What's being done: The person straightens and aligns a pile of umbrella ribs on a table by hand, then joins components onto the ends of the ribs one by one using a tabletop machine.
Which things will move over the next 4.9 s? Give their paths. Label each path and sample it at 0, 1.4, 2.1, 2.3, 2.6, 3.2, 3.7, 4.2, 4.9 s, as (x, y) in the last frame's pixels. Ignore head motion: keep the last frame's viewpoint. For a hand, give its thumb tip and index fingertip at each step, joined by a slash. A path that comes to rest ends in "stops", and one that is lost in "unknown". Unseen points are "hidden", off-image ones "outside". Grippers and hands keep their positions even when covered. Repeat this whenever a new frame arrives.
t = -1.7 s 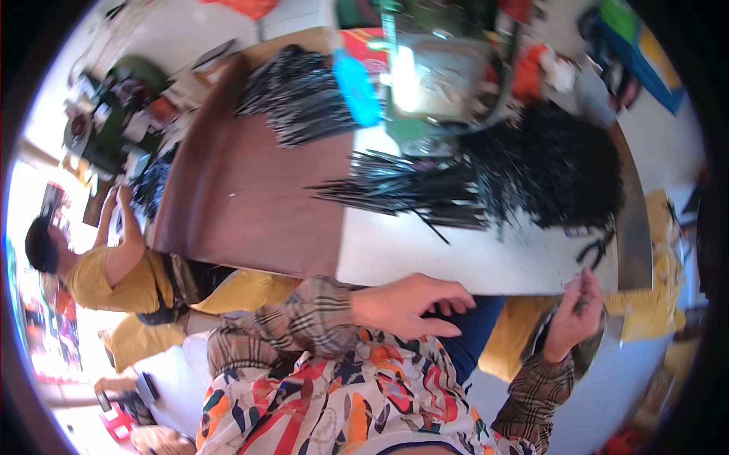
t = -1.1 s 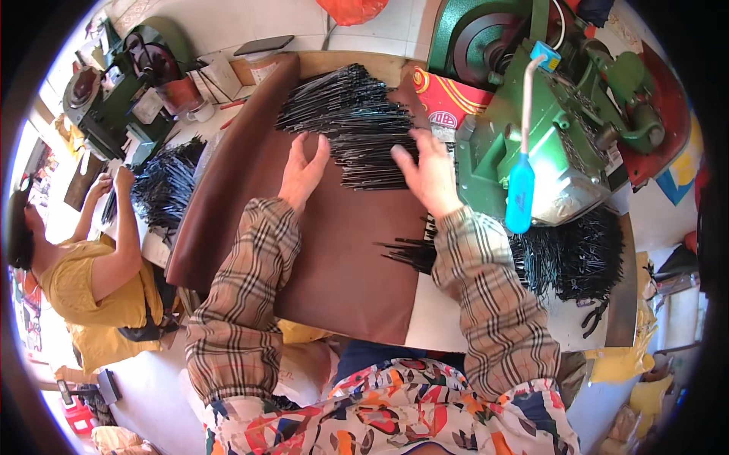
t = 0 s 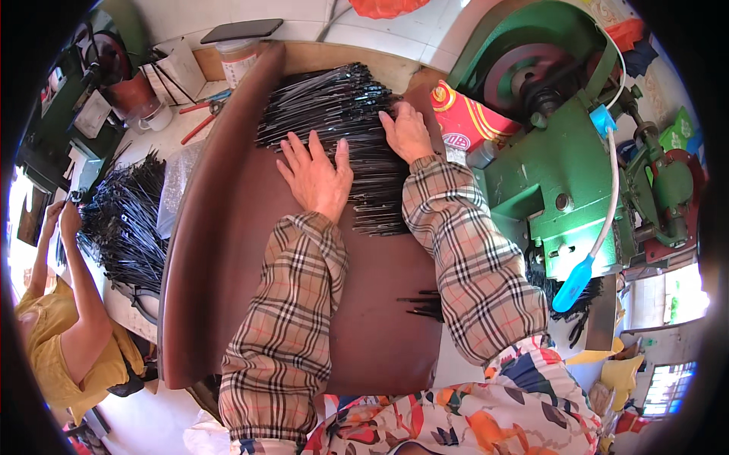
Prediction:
large pile of black umbrella ribs: (347, 139) (338, 165) (353, 182) (335, 194) (366, 174) (365, 190) (366, 195) (373, 207) (388, 213)
left hand: (341, 147)/(308, 134) (311, 149)/(270, 149) (319, 145)/(276, 146) (293, 155)/(251, 161) (320, 147)/(276, 151) (324, 148)/(281, 147) (325, 147)/(290, 148) (335, 145)/(317, 137) (358, 154)/(335, 140)
right hand: (381, 114)/(396, 110) (300, 77)/(319, 78) (328, 97)/(339, 92) (300, 105)/(317, 97) (335, 95)/(350, 90) (346, 112)/(360, 119) (340, 111)/(350, 118) (360, 117)/(369, 126) (386, 118)/(392, 120)

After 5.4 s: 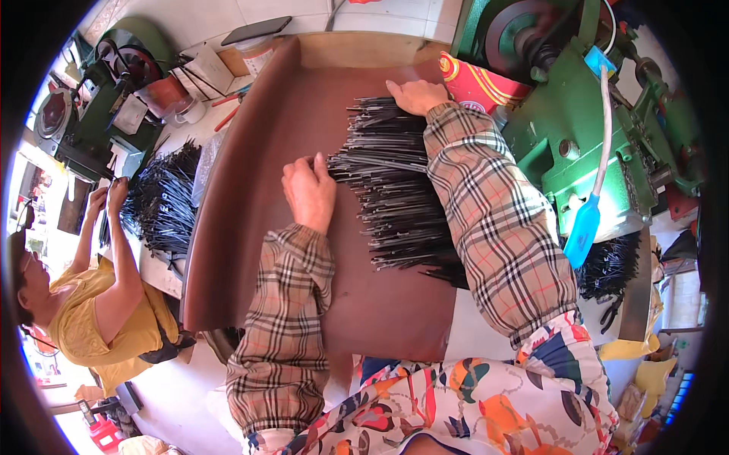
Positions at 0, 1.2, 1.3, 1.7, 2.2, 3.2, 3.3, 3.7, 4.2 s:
large pile of black umbrella ribs: (396, 182) (397, 171) (394, 172) (397, 173) (404, 166) (416, 175) (412, 173) (411, 171) (389, 173)
left hand: (319, 158)/(311, 162) (363, 138)/(339, 129) (362, 137)/(339, 129) (355, 135)/(339, 131) (353, 130)/(341, 124) (352, 127)/(342, 122) (345, 105)/(340, 111) (367, 105)/(374, 113) (335, 98)/(332, 100)
right hand: (386, 86)/(401, 95) (391, 84)/(410, 81) (389, 86)/(409, 82) (391, 85)/(402, 87) (399, 197)/(417, 149) (455, 127)/(488, 118) (455, 104)/(483, 103) (440, 106)/(463, 102) (368, 95)/(390, 86)

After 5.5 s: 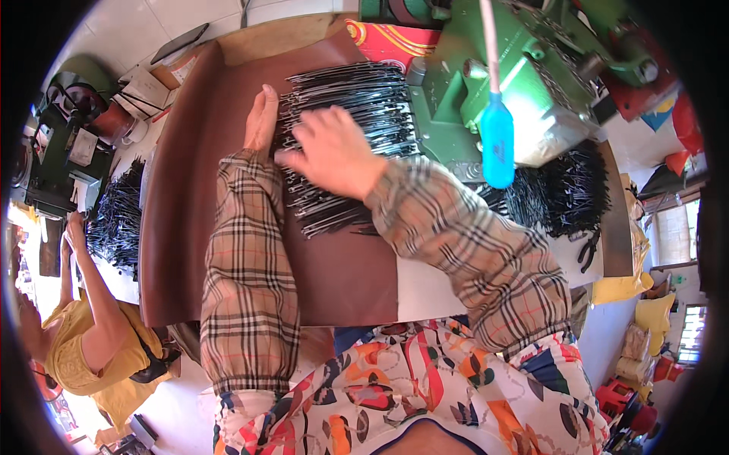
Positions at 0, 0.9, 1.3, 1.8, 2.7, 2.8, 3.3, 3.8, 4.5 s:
large pile of black umbrella ribs: (347, 142) (352, 140) (362, 145) (365, 139) (366, 136) (365, 137) (362, 136) (354, 127) (348, 126)
small bundle of black umbrella ribs: (369, 229) (369, 229) (369, 229) (452, 216) (444, 225) (443, 226) (438, 228) (435, 228) (404, 229)
left hand: (263, 85)/(274, 88) (323, 154)/(277, 149) (372, 200)/(348, 145) (385, 201)/(366, 145) (382, 210)/(361, 144) (381, 211)/(361, 145) (376, 203)/(374, 150) (374, 191)/(375, 137) (288, 113)/(265, 112)
right hand: (282, 159)/(303, 131) (371, 147)/(396, 117) (436, 200)/(440, 180) (420, 218)/(440, 186) (420, 217)/(436, 198) (419, 220)/(434, 198) (420, 218)/(439, 195) (423, 216)/(439, 192) (365, 147)/(412, 105)

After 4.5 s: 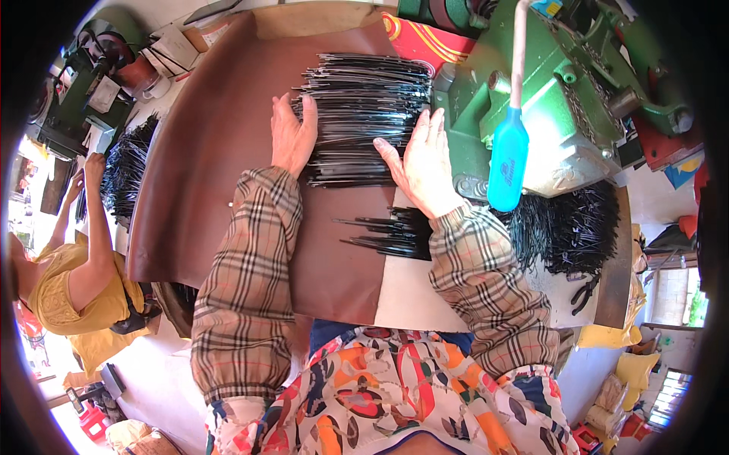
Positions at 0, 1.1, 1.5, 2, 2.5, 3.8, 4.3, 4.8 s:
large pile of black umbrella ribs: (362, 119) (359, 127) (360, 125) (362, 125) (395, 134) stops
small bundle of black umbrella ribs: (404, 233) (404, 233) (404, 233) (404, 233) (404, 233) (427, 233) stops
left hand: (306, 97)/(285, 91) (286, 88)/(296, 86) (276, 83)/(287, 85) (260, 87)/(283, 91) (329, 155)/(291, 139) (341, 253)/(315, 208) (409, 253)/(411, 199) (413, 248)/(413, 199)
right hand: (376, 143)/(431, 110) (361, 143)/(397, 96) (351, 189)/(372, 116) (355, 179)/(369, 112) (427, 251)/(435, 216) (430, 263)/(441, 215) (419, 268)/(441, 195) (413, 255)/(435, 212)

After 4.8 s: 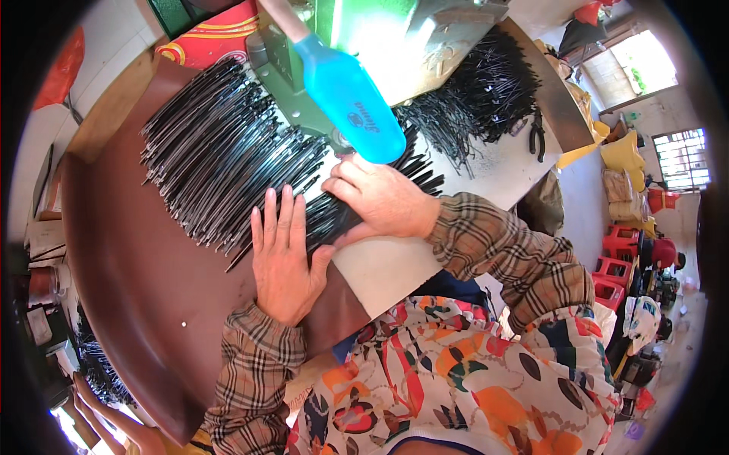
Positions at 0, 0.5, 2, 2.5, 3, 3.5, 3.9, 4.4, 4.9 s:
small bundle of black umbrella ribs: (336, 210) (346, 200) (318, 214) (311, 226) (315, 228) (316, 231) (323, 219) (315, 222) (313, 220)
pile of short thin black struts: (442, 127) (442, 127) (404, 90) (410, 117) (410, 117) (398, 104) (387, 112) (364, 121) (358, 121)
left hand: (332, 241)/(299, 195) (348, 247)/(321, 194) (382, 240)/(346, 173) (380, 240)/(347, 182) (383, 241)/(342, 195) (385, 240)/(349, 190) (385, 216)/(350, 178) (372, 223)/(336, 184) (367, 222)/(335, 185)
right hand: (341, 242)/(331, 187) (344, 239)/(341, 186) (396, 152)/(383, 140) (377, 210)/(373, 196) (387, 177)/(380, 182) (406, 150)/(398, 143) (362, 68)/(350, 57) (338, 73)/(333, 66) (341, 53)/(335, 45)

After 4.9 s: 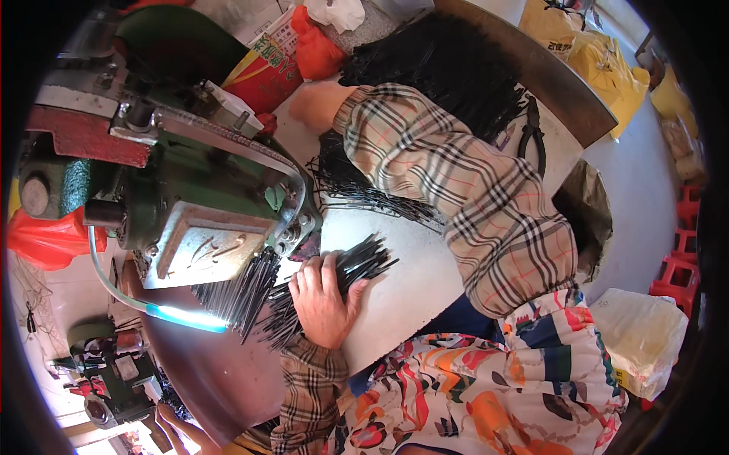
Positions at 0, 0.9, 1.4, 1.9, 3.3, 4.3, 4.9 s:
pile of short thin black struts: (353, 180) (360, 174) (384, 174) (377, 174) (385, 182) (356, 176) (356, 176)
left hand: (366, 279)/(333, 253) (374, 277)/(337, 251) (377, 276)/(340, 246) (375, 275)/(343, 245) (402, 271)/(374, 234) (335, 294)/(308, 265) (348, 312)/(331, 296)
right hand: (314, 125)/(308, 118) (327, 130)/(330, 130) (336, 124)/(325, 109) (450, 215)/(446, 191) (356, 168)/(347, 141) (355, 243)/(348, 220) (356, 225)/(358, 221)

